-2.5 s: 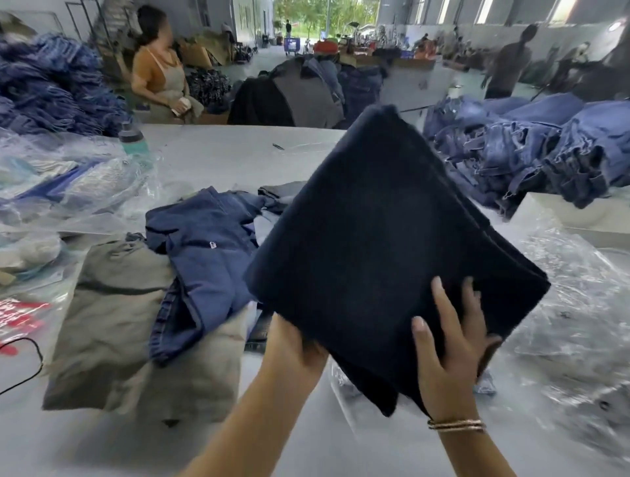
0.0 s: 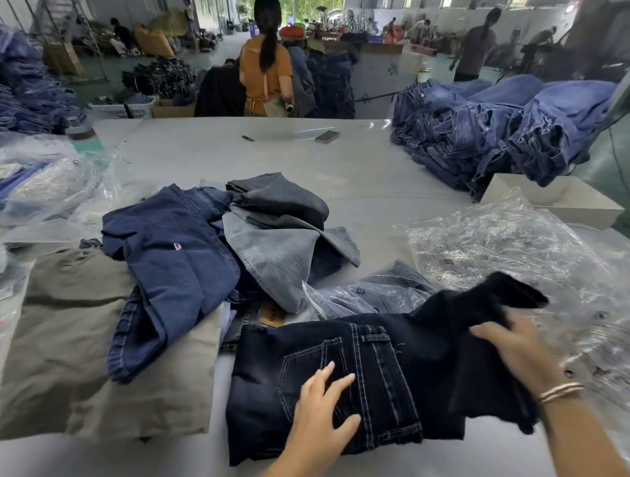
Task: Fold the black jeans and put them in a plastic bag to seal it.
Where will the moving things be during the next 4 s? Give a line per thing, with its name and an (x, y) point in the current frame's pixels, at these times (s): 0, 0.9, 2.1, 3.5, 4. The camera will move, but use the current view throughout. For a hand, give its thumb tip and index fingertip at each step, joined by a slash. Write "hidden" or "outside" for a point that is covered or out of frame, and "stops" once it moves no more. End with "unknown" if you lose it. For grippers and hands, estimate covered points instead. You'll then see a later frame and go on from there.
black jeans: (379, 374) (325, 391) (332, 395) (342, 393) (335, 404)
blue-grey jeans packaged in clear plastic: (379, 297) (379, 297) (392, 305) (409, 276) (409, 276)
left hand: (357, 419)/(358, 384) (300, 393)/(295, 361) (267, 409)/(249, 373) (282, 376)/(260, 358) (285, 400)/(254, 370)
right hand: (471, 327)/(471, 324) (381, 380)/(402, 371) (393, 337)/(390, 349) (379, 341)/(387, 321) (333, 333)/(326, 339)

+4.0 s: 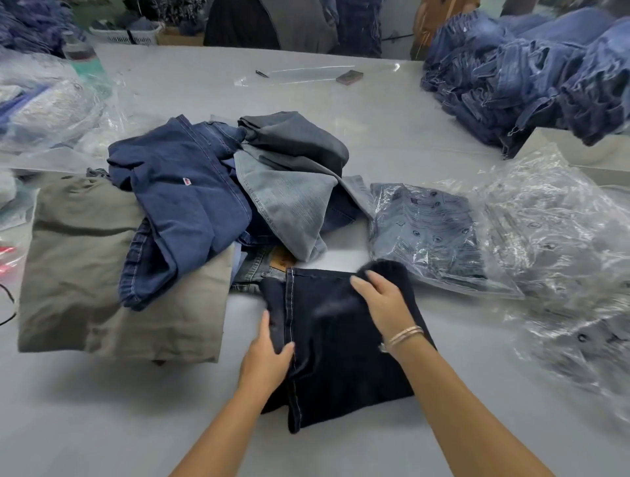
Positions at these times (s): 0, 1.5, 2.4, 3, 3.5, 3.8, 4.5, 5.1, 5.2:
black jeans: (343, 346) (376, 330) (339, 342) (330, 344) (366, 337) (371, 333) stops
clear plastic zip bag: hidden hidden hidden hidden hidden (558, 245) (559, 223) (388, 284) (375, 290)
left hand: (293, 339)/(263, 309) (340, 400)/(333, 349) (295, 335)/(273, 317) (271, 338)/(239, 312) (303, 318)/(287, 289) (303, 322)/(288, 294) (303, 321)/(291, 296) (321, 289)/(341, 299) (327, 309)/(336, 308)
right hand: (346, 279)/(340, 284) (475, 314)/(484, 310) (291, 386)/(288, 360) (397, 355)/(406, 343) (438, 348)/(438, 336) (526, 270)/(521, 270) (556, 200)/(562, 188) (341, 356)/(349, 320) (334, 383)/(329, 355)

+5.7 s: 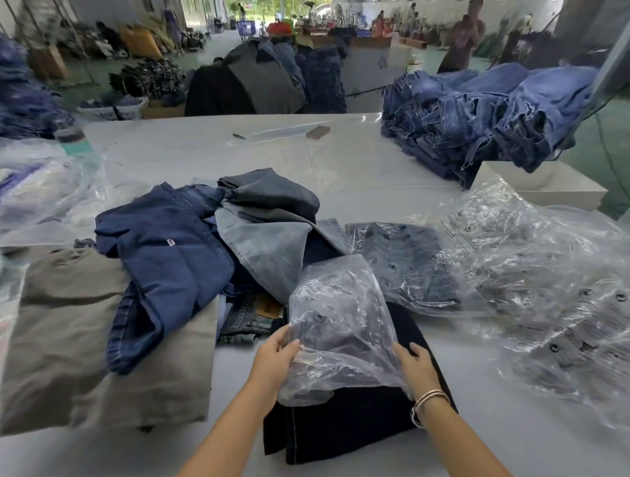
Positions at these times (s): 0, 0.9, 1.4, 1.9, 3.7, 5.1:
black jeans: (356, 411) (356, 411) (356, 411) (356, 411) (354, 326) (409, 344)
clear plastic zip bag: (343, 332) (306, 295) (288, 343) (252, 347) (243, 334) (259, 346)
left hand: (298, 344)/(301, 325) (268, 299)/(261, 261) (261, 365)/(232, 333) (321, 394)/(293, 356) (313, 279)/(344, 287) (329, 365)/(313, 355)
right hand: (391, 346)/(403, 345) (373, 324)/(368, 327) (352, 366)/(358, 370) (389, 352)/(386, 334) (407, 273)/(375, 280) (419, 292)/(406, 308)

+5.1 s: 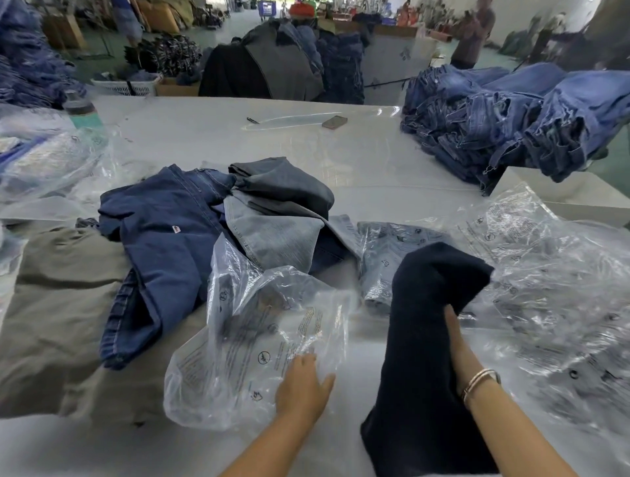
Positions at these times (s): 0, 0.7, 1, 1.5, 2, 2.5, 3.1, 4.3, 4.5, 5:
black jeans: (425, 364) (413, 364) (401, 372) (388, 366) (355, 391) (354, 383) (340, 378) (346, 369) (337, 366) (316, 348)
clear plastic zip bag: (261, 344) (262, 347) (267, 347) (254, 344) (256, 346) (271, 353) (282, 357) (280, 360) (277, 358) (287, 330)
left hand: (333, 371)/(317, 359) (354, 383)/(336, 364) (311, 374)/(317, 387) (288, 328)/(298, 326) (352, 361)/(361, 345) (348, 387)/(331, 342) (328, 368)/(333, 341) (342, 288)/(344, 296) (365, 282)/(367, 290) (370, 396)/(346, 345)
right hand: (439, 306)/(420, 320) (379, 314)/(406, 309) (371, 325)/(400, 324) (343, 364)/(380, 339) (333, 371)/(330, 326) (397, 391)/(419, 383) (375, 342)/(394, 318) (381, 363)/(372, 342) (351, 342)/(351, 328) (358, 377)/(361, 372)

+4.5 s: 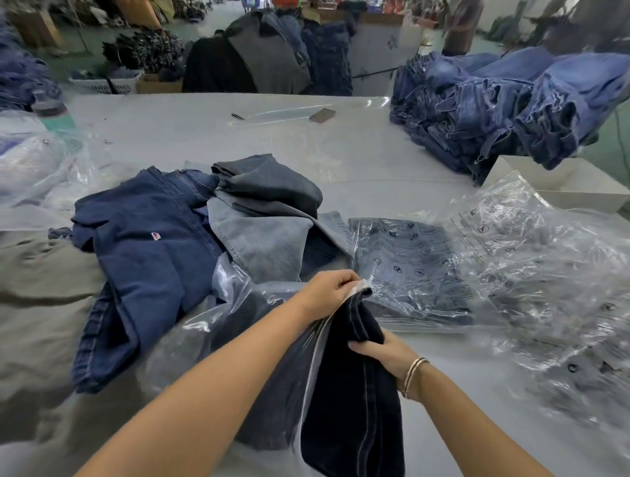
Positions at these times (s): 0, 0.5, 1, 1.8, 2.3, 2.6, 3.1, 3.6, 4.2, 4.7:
black jeans: (325, 384) (305, 356) (295, 350) (282, 282) (292, 279) (300, 281) (315, 283) (406, 248) (369, 342) (367, 348)
clear plastic zip bag: (266, 369) (277, 337) (278, 343) (278, 305) (291, 298) (298, 296) (322, 272) (409, 217) (361, 346) (359, 354)
left hand: (356, 284)/(359, 292) (365, 403)/(339, 350) (372, 431)/(376, 383) (246, 248)/(227, 231) (211, 239)/(213, 219) (226, 253)/(228, 231) (219, 194)/(229, 200) (275, 189)/(276, 192) (290, 303)/(294, 291) (326, 339)/(325, 342)
right hand: (343, 348)/(343, 333) (352, 383)/(355, 376) (348, 377)/(350, 381) (386, 240)/(379, 230) (402, 201)/(386, 204) (421, 194)/(404, 202) (463, 183)/(448, 189) (555, 34)/(543, 48) (335, 361)/(330, 367) (329, 339)/(328, 345)

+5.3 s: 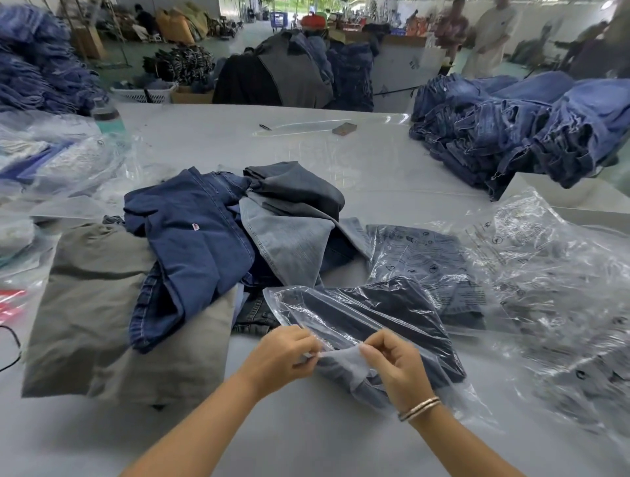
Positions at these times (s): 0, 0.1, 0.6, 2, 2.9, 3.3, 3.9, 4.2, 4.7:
black jeans: (372, 334) (374, 335) (376, 335) (368, 353) (378, 365) (425, 258) (420, 258) (420, 258) (418, 266)
clear plastic zip bag: (366, 339) (368, 340) (373, 341) (361, 355) (379, 367) (428, 268) (423, 267) (424, 266) (422, 275)
left hand: (315, 355)/(316, 355) (310, 347)/(309, 350) (282, 306)/(280, 313) (270, 292)/(262, 291) (310, 352)/(312, 355) (392, 296)/(393, 312) (373, 303)/(370, 296) (399, 272)/(377, 252) (410, 294)/(383, 269)
right hand: (360, 347)/(363, 357) (369, 351)/(370, 359) (373, 359)/(378, 362) (264, 379)/(273, 378) (433, 337)/(431, 310) (433, 225)/(441, 198) (427, 312)/(422, 278) (423, 265)/(426, 255) (427, 289)/(444, 270)

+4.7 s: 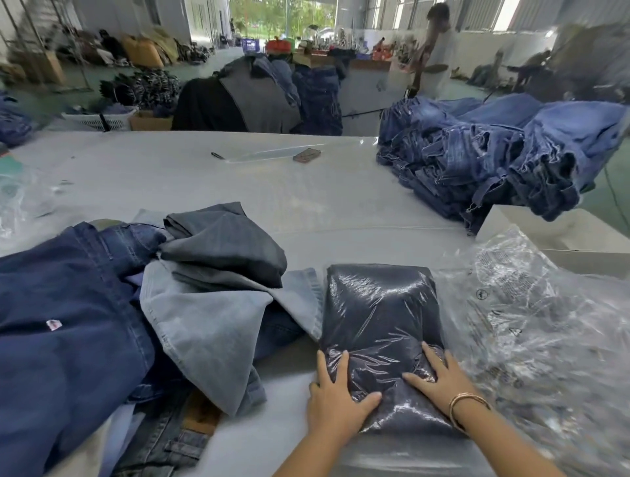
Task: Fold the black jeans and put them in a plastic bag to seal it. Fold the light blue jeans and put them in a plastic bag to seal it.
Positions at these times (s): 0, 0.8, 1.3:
left hand: (379, 392)/(343, 349) (199, 347)/(177, 339) (221, 321)/(160, 332)
right hand: (401, 375)/(422, 341) (338, 408)/(322, 393) (236, 428)/(227, 406)

